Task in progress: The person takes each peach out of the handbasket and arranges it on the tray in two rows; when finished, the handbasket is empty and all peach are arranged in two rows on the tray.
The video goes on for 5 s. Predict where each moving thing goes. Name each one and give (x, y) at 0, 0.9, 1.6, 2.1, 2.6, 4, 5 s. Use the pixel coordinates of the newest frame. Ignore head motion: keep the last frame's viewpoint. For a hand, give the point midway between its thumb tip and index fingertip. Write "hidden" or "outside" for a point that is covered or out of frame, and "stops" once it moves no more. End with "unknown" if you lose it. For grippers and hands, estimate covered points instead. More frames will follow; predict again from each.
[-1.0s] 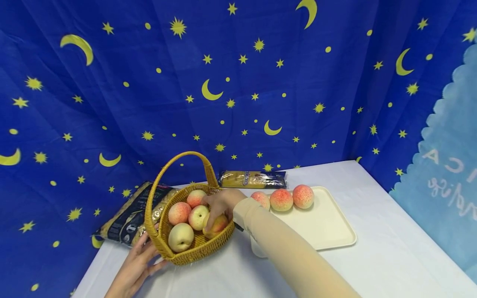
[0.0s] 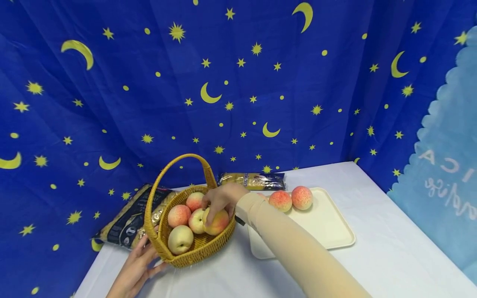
yellow peach: (215, 221) (221, 213) (226, 206) (244, 192) (265, 176) (326, 186) (324, 192)
right hand: (202, 219) (209, 211) (218, 204) (235, 190) (261, 174) (323, 182) (322, 187)

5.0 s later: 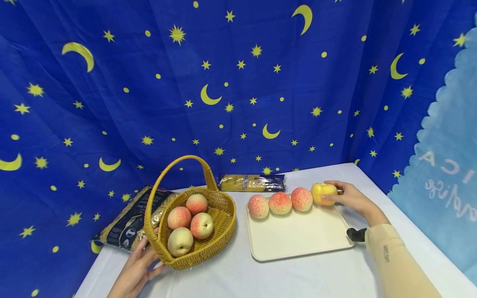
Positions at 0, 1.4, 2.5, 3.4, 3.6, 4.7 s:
right hand: (322, 189) (321, 174) (261, 174) (213, 192) (206, 197) (188, 210)

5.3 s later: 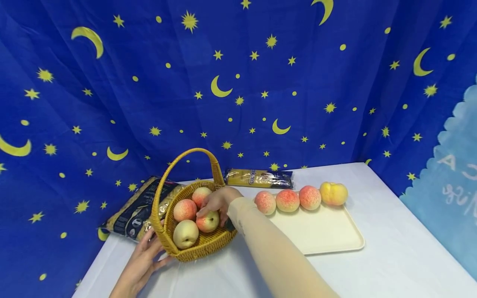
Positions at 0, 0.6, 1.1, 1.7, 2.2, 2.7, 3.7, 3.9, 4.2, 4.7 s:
red and cream peach: (208, 220) (209, 218) (207, 211) (211, 200) (218, 194) (235, 192) (261, 206) (264, 210) (267, 217) (269, 225)
right hand: (196, 214) (198, 211) (197, 206) (200, 196) (207, 190) (228, 187) (255, 203) (259, 207) (262, 213) (264, 222)

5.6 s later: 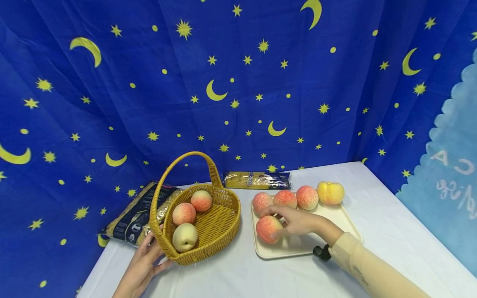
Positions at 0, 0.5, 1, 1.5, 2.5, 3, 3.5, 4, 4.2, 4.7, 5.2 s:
right hand: (264, 227) (268, 229) (266, 228) (263, 231) (265, 223) (223, 204) (187, 212) (172, 229) (173, 233) (173, 234) (176, 236)

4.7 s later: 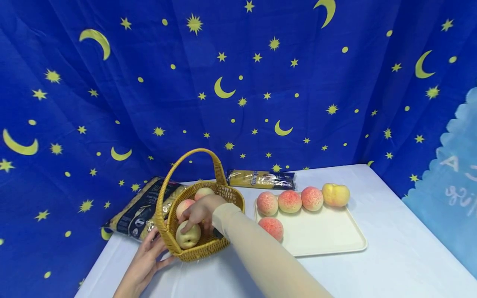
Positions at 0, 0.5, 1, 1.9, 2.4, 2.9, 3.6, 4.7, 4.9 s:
pale cream peach with pink blush: (189, 235) (191, 234) (201, 226) (212, 211) (219, 201) (234, 189) (260, 187) (293, 202) (296, 207)
right hand: (177, 231) (181, 233) (192, 225) (203, 210) (211, 200) (227, 189) (256, 187) (291, 202) (294, 207)

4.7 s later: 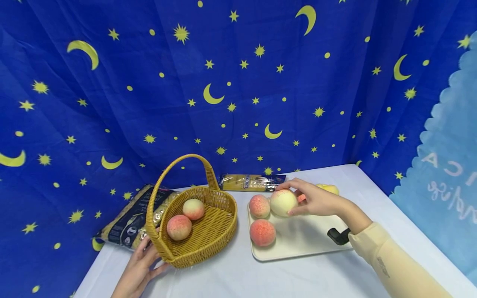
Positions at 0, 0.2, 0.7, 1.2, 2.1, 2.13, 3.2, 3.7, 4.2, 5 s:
pale cream peach with pink blush: (283, 203) (287, 208) (289, 219) (287, 226) stops
right hand: (281, 203) (284, 207) (286, 218) (284, 225) (285, 227) (285, 227) (286, 227) (289, 219) (268, 201) (201, 200)

